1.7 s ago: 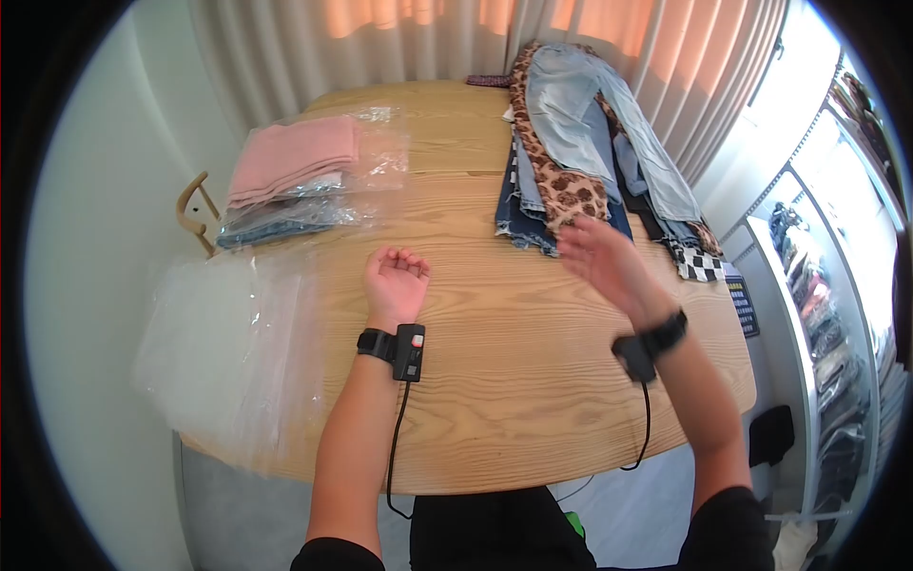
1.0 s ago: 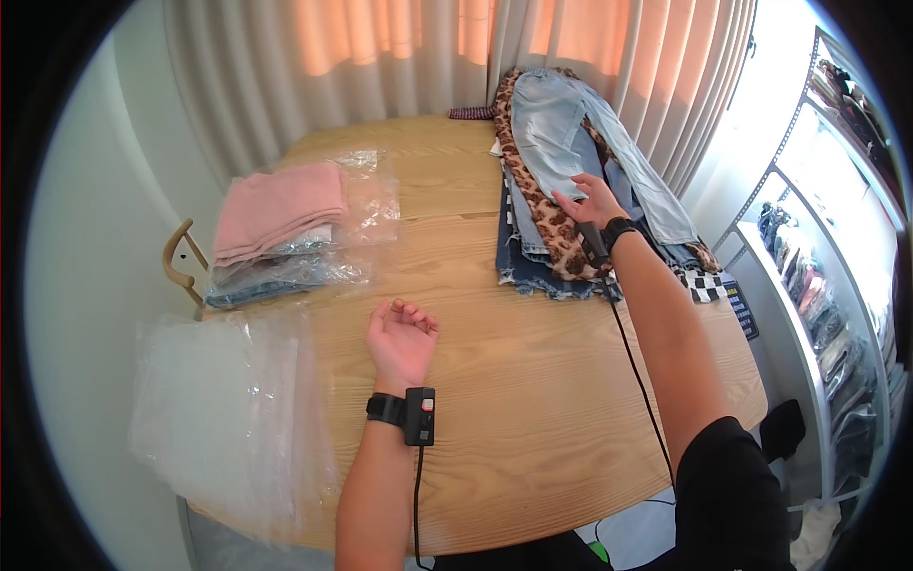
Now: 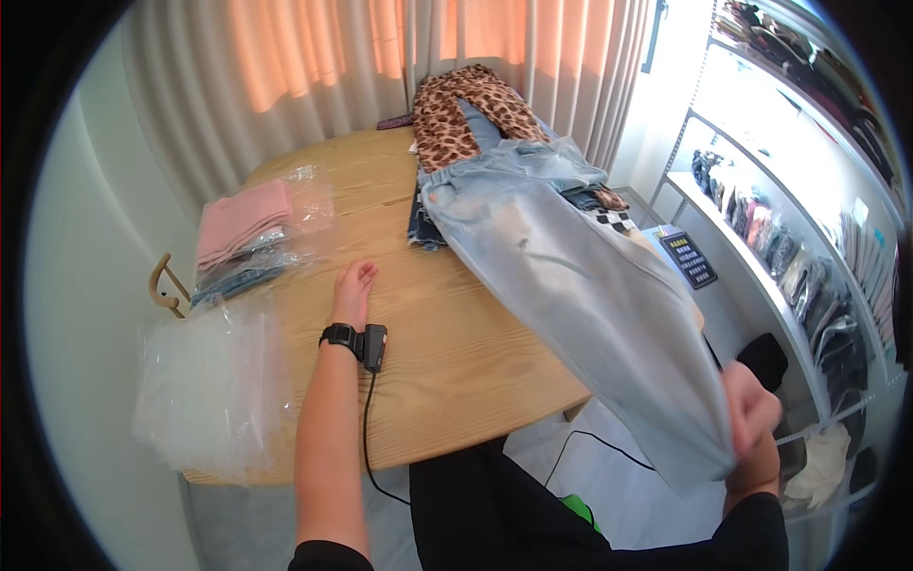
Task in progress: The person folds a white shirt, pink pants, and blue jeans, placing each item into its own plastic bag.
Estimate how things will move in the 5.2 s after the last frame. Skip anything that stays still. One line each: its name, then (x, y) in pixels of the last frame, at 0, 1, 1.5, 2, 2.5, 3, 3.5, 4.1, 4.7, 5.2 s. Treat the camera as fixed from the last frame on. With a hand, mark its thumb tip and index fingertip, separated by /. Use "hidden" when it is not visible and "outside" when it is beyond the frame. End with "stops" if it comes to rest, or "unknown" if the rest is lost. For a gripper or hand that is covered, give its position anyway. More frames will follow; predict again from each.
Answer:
light blue jeans: (571, 278) (557, 348) (468, 363) (449, 358) (440, 348) (450, 352) (474, 355) (466, 364) (518, 359) (499, 352)
left hand: (360, 260)/(363, 260) (301, 310)/(295, 310) (371, 428)/(349, 406) (391, 413)/(362, 390) unknown
right hand: (744, 443)/(740, 449) (779, 335)/(768, 329) (666, 303)/(672, 270) (520, 241)/(509, 244) (518, 218)/(507, 213) (607, 194)/(607, 184) (664, 276)/(665, 269) (676, 367)/(666, 359) (709, 229)/(698, 228) (643, 257)/(648, 250)

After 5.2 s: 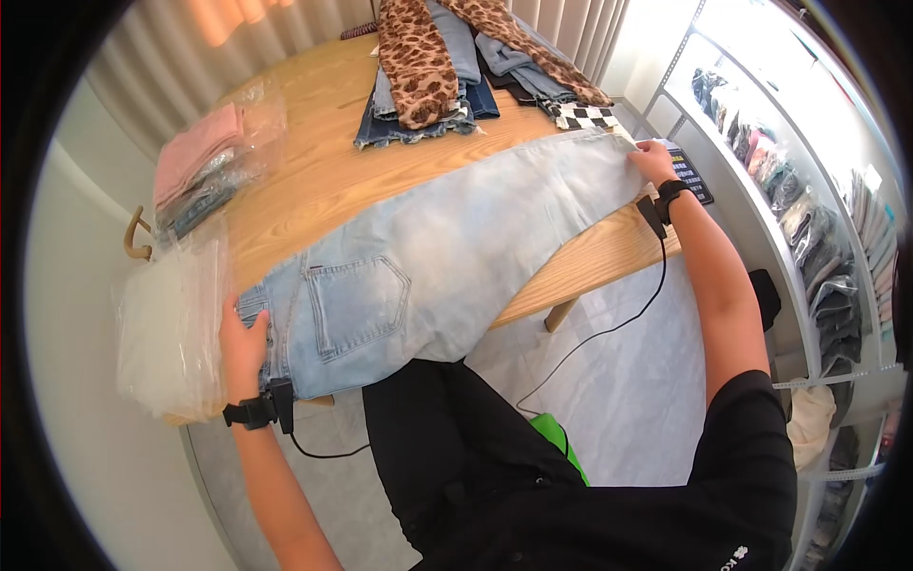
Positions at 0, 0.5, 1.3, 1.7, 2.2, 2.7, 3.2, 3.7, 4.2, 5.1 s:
light blue jeans: (442, 250) (425, 254) (451, 253) (420, 264) (454, 260) (429, 250) (475, 227) (483, 241) (464, 266) (467, 265)
clear plastic bag: (171, 325) (171, 325) (171, 325) (171, 325) (171, 325) (171, 325) (171, 325) (171, 325) (171, 329) (113, 301)
left hand: (260, 313)/(233, 294) (246, 327)/(216, 307) (331, 338)/(311, 321) (258, 342)/(256, 330) (264, 342)/(259, 325) (265, 341)/(263, 329) (290, 331)/(287, 323) (250, 299)/(231, 288) (157, 333)/(156, 336) (73, 362)/(72, 355)
right hand: (626, 157)/(634, 151) (607, 148)/(615, 140) (662, 110)/(667, 112) (531, 205)/(542, 169) (608, 169)/(613, 169) (430, 135)/(432, 79) (548, 252)/(551, 218) (583, 258)/(592, 227) (558, 263)/(535, 255) (548, 264)/(526, 256)

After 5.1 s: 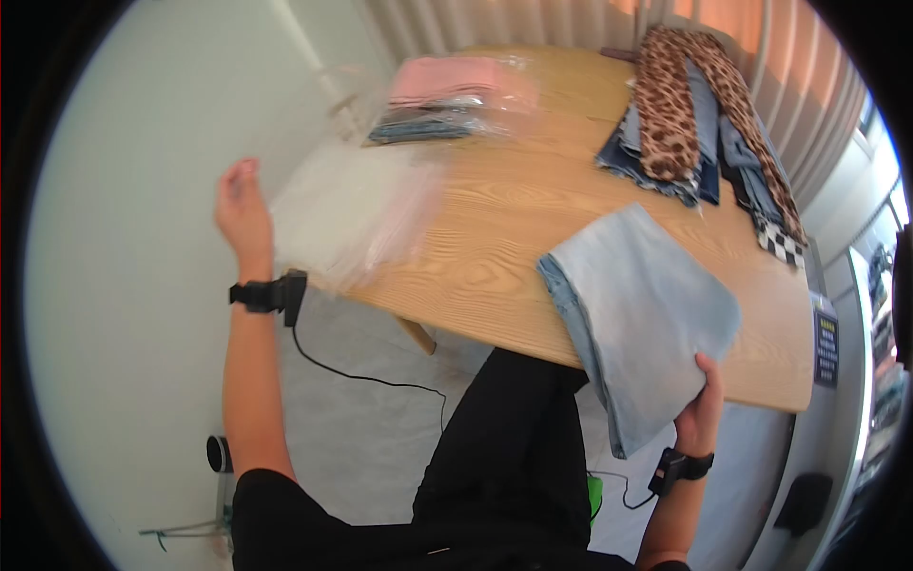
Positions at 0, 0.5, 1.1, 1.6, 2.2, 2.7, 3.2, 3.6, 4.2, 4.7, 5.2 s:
light blue jeans: (642, 317) (720, 351) (660, 339) (655, 344) (775, 325) (687, 337) (677, 314) (678, 311) (670, 312) (669, 316) (661, 318)
clear plastic bag: (321, 150) (466, 131) (568, 169) (563, 221) (570, 219) stops
left hand: (246, 167)/(247, 162) (314, 125)/(321, 111) (479, 219)/(495, 218) (508, 307)/(513, 293) (531, 303)/(522, 286) (645, 320)/(676, 316) (631, 328)/(618, 284) (616, 329)/(638, 308) (622, 352)/(651, 332) (620, 377)/(652, 365) (614, 381)/(638, 366)
right hand: (702, 356)/(687, 339) (777, 383)/(760, 349) (707, 325)/(730, 281) (723, 339)/(742, 330) (791, 400)/(826, 364) (697, 402)/(704, 368) (656, 396)/(650, 364) (695, 399)/(722, 391) (661, 404)/(692, 384) (699, 411)/(692, 397) (717, 314)/(742, 295)

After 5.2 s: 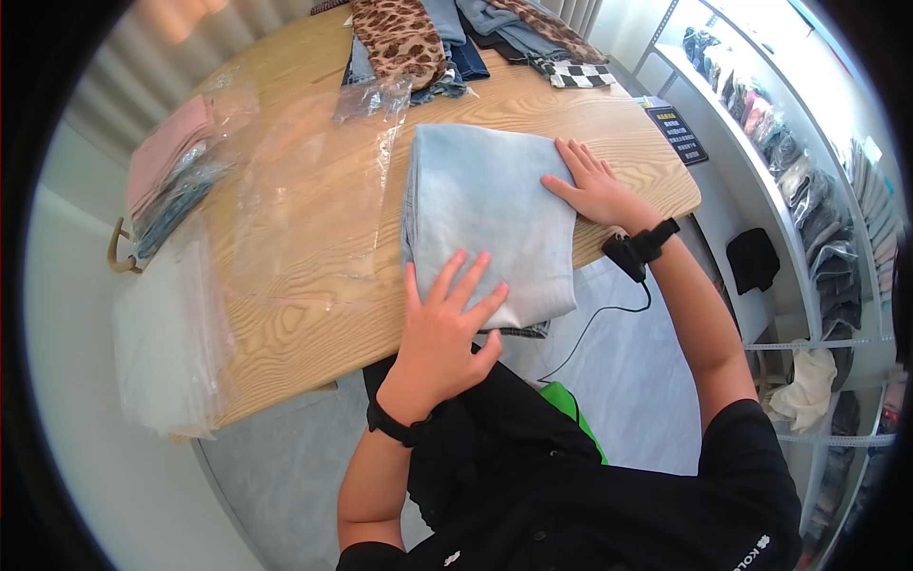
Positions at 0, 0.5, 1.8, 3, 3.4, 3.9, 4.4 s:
light blue jeans: (489, 226) (496, 236) (464, 369) (408, 236) (391, 179) (406, 199) (424, 226)
clear plastic bag: (317, 197) (317, 197) (307, 209) (413, 227) (435, 198) (433, 215) (445, 241)
left hand: (485, 326)/(498, 295) (454, 318)/(441, 272) (251, 279)/(242, 243) (551, 469)/(584, 425) (485, 428)/(423, 388) (442, 354)/(457, 361) (510, 399)/(504, 392)
right hand: (549, 180)/(564, 144) (543, 298)/(575, 245) (505, 445)/(483, 406) (428, 324)/(431, 266) (398, 227)/(442, 129) (442, 285)/(440, 226) (572, 346)/(537, 337)

